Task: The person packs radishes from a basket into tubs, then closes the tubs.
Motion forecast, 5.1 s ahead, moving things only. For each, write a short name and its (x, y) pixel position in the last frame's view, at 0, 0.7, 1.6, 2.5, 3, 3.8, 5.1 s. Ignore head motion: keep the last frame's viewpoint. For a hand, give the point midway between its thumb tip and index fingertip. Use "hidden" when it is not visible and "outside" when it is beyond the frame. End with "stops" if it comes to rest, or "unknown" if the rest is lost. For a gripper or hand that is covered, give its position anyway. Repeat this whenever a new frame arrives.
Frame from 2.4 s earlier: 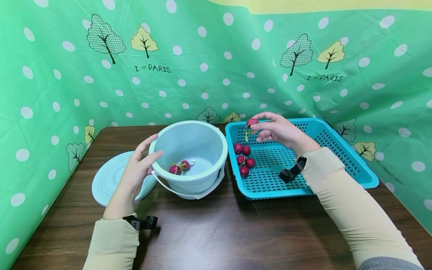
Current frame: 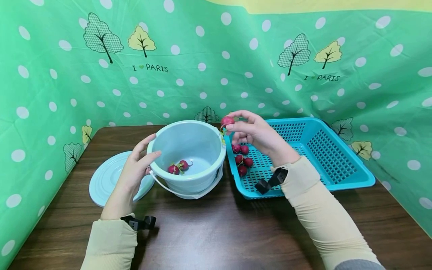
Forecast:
red radish with leafy stem: (227, 122) (218, 125) (203, 131) (198, 135) hidden hidden hidden
right hand: (234, 122) (224, 125) (210, 131) (203, 135) (205, 137) (221, 127) (237, 127)

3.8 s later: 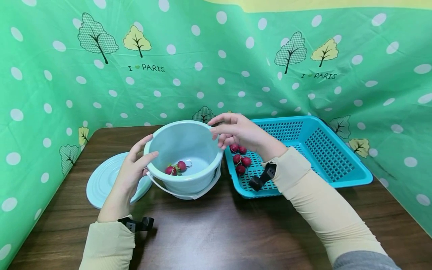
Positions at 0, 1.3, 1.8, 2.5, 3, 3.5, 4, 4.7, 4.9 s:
right hand: (217, 126) (234, 127) (237, 130) (240, 136) (244, 139) (248, 142) (249, 143) (249, 147) (249, 148)

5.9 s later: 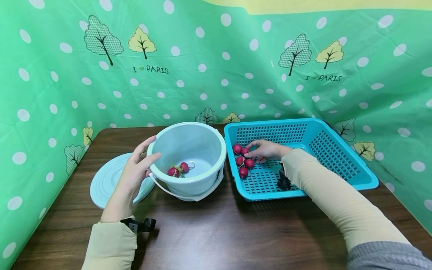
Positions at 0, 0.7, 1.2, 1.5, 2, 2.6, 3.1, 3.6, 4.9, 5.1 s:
red radish: (246, 151) (247, 151) (248, 149) (248, 146) (248, 141) (247, 136) (247, 131) (250, 126) (252, 116) (252, 115)
right hand: (252, 153) (253, 154) (254, 150) (255, 148) (254, 143) (253, 136) (254, 131) (256, 126) (257, 116) (256, 114)

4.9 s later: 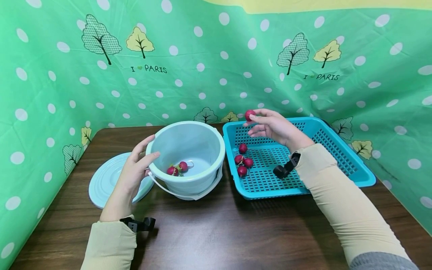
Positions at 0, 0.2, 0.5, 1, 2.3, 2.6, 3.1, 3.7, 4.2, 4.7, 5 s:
red radish: (250, 116) (250, 114) (249, 111) (249, 110) (243, 121) (235, 125) (221, 126) (206, 130) (194, 130) (191, 134) (191, 135)
right hand: (256, 115) (255, 113) (255, 111) (254, 110) (248, 121) (242, 124) (228, 127) (211, 131) (200, 131) (198, 134) (197, 136)

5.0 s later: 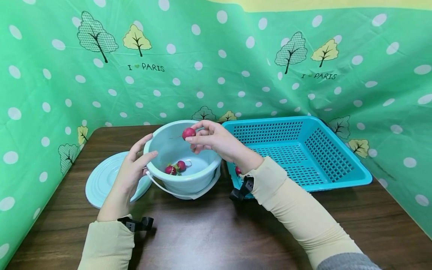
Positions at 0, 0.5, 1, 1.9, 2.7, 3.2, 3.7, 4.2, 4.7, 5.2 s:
red radish: (189, 134) (188, 136) (182, 163) hidden hidden hidden hidden hidden hidden hidden
right hand: (195, 135) (194, 137) (194, 136) (205, 126) (230, 117) (240, 119) (246, 129) (246, 135) (244, 142) (246, 145)

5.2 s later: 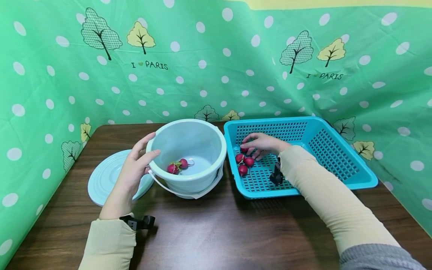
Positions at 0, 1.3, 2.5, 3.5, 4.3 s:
red radish: (244, 148) (246, 148) (244, 146) (243, 133) (244, 122)
right hand: (249, 145) (253, 149) (251, 148) (250, 135) (251, 122)

